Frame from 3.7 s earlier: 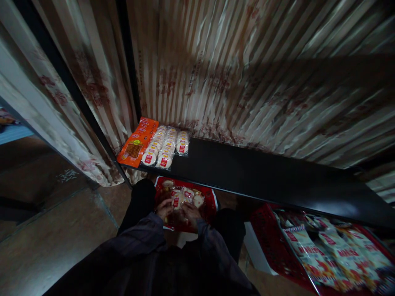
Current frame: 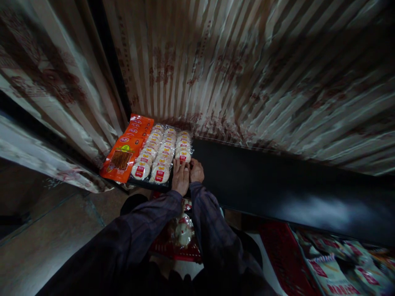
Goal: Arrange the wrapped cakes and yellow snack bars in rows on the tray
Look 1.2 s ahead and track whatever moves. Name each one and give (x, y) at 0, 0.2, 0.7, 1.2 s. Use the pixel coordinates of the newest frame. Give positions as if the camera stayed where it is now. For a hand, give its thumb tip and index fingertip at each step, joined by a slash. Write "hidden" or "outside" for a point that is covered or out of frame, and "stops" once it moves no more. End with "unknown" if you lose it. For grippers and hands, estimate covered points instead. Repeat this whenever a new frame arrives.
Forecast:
left hand: (185, 169)/(185, 161) (185, 169)/(185, 162) (185, 171)/(186, 166) (185, 186)/(189, 183)
right hand: (187, 164)/(189, 161) (188, 164)/(189, 161) (189, 166)/(191, 162) (189, 186)/(187, 179)

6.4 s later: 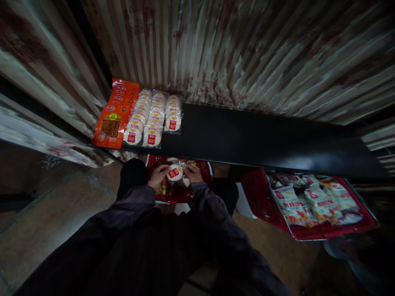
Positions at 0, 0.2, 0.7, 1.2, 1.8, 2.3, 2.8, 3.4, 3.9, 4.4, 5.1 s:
wrapped round white cake: (175, 173) (172, 172) (176, 173) (171, 171) (178, 169) (178, 163) (177, 157) (178, 143) (177, 137) (176, 131) (175, 129)
left hand: (172, 168)/(170, 167) (168, 172)/(164, 172) (170, 177)/(165, 173) (168, 172)/(173, 171) (177, 177)/(173, 170) (169, 171)/(169, 165) (168, 166)/(168, 160) (170, 156)/(173, 147) (173, 151)/(175, 142) (173, 146)/(175, 137) (174, 148)/(176, 136)
right hand: (182, 167)/(182, 167) (180, 172)/(180, 169) (180, 176)/(182, 169) (176, 179)/(173, 173) (180, 176)/(178, 170) (182, 171)/(182, 163) (180, 163)/(182, 158) (183, 148)/(183, 144) (183, 141)/(183, 137) (182, 135)/(182, 131) (181, 133)/(182, 130)

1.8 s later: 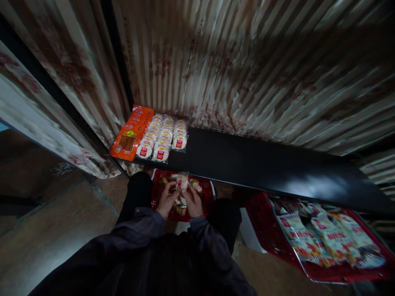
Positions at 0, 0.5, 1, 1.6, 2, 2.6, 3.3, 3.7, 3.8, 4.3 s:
wrapped round white cake: (181, 183) (181, 178) (181, 172) (183, 160) (182, 154) (181, 149) (180, 147) stops
left hand: (181, 190)/(177, 184) (173, 184)/(173, 178) (172, 179)/(173, 173) (175, 171)/(178, 163) (178, 166)/(180, 158) (178, 162)/(180, 154) (179, 164)/(181, 153) stops
right hand: (183, 189)/(181, 184) (185, 184)/(185, 178) (184, 177)/(185, 173) (187, 164)/(187, 161) (187, 158)/(187, 155) (186, 153)/(186, 150) (186, 151)/(186, 148) (186, 149)/(187, 147) (189, 146)/(189, 145) (193, 140)/(190, 139)

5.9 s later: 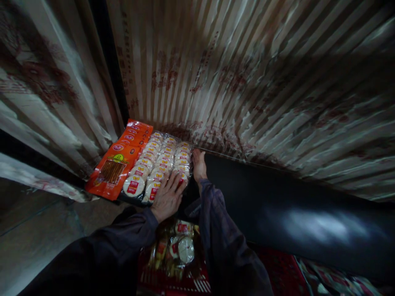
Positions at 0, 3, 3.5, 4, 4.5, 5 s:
wrapped round white cake: hidden (177, 231) (179, 247) (176, 247) (175, 246) (174, 243)
left hand: (181, 197)/(188, 182) (166, 255)/(176, 240) (168, 255)/(169, 239) (164, 250)/(162, 242) (162, 254)/(163, 242) (161, 252)/(164, 239)

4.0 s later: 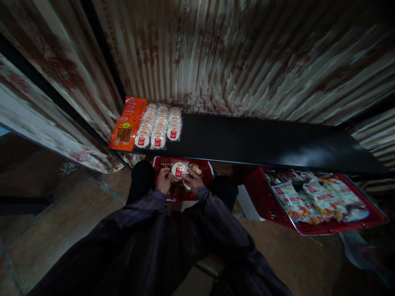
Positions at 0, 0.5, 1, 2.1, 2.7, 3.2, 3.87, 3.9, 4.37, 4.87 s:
wrapped round white cake: (180, 170) (178, 168) (177, 166) (178, 153) (176, 144) (177, 142) (175, 139) stops
left hand: (172, 174)/(170, 171) (171, 175)/(170, 168) (170, 173)/(170, 166) (169, 164)/(171, 155) (172, 157)/(173, 146) (173, 158)/(175, 146) stops
right hand: (183, 172)/(183, 170) (179, 176)/(179, 166) (182, 169)/(181, 166) (182, 155)/(182, 153) (181, 147)/(181, 145) (181, 143)/(180, 142) (180, 141)/(179, 139) stops

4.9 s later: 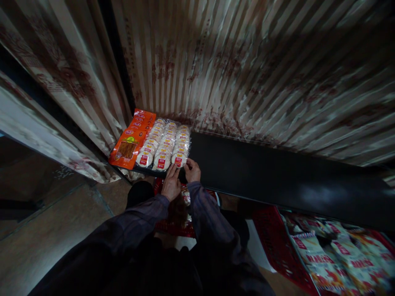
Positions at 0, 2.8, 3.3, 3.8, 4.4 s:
wrapped round white cake: hidden (176, 212) (179, 205) (186, 193) (181, 170)
left hand: (176, 181)/(182, 169) (177, 208)/(176, 206) (178, 203)/(175, 200) (180, 194)/(180, 186) (175, 176)/(173, 166)
right hand: (185, 164)/(185, 160) (181, 209)/(182, 203) (182, 210)/(184, 205) (193, 198)/(191, 191) (185, 175)/(185, 168)

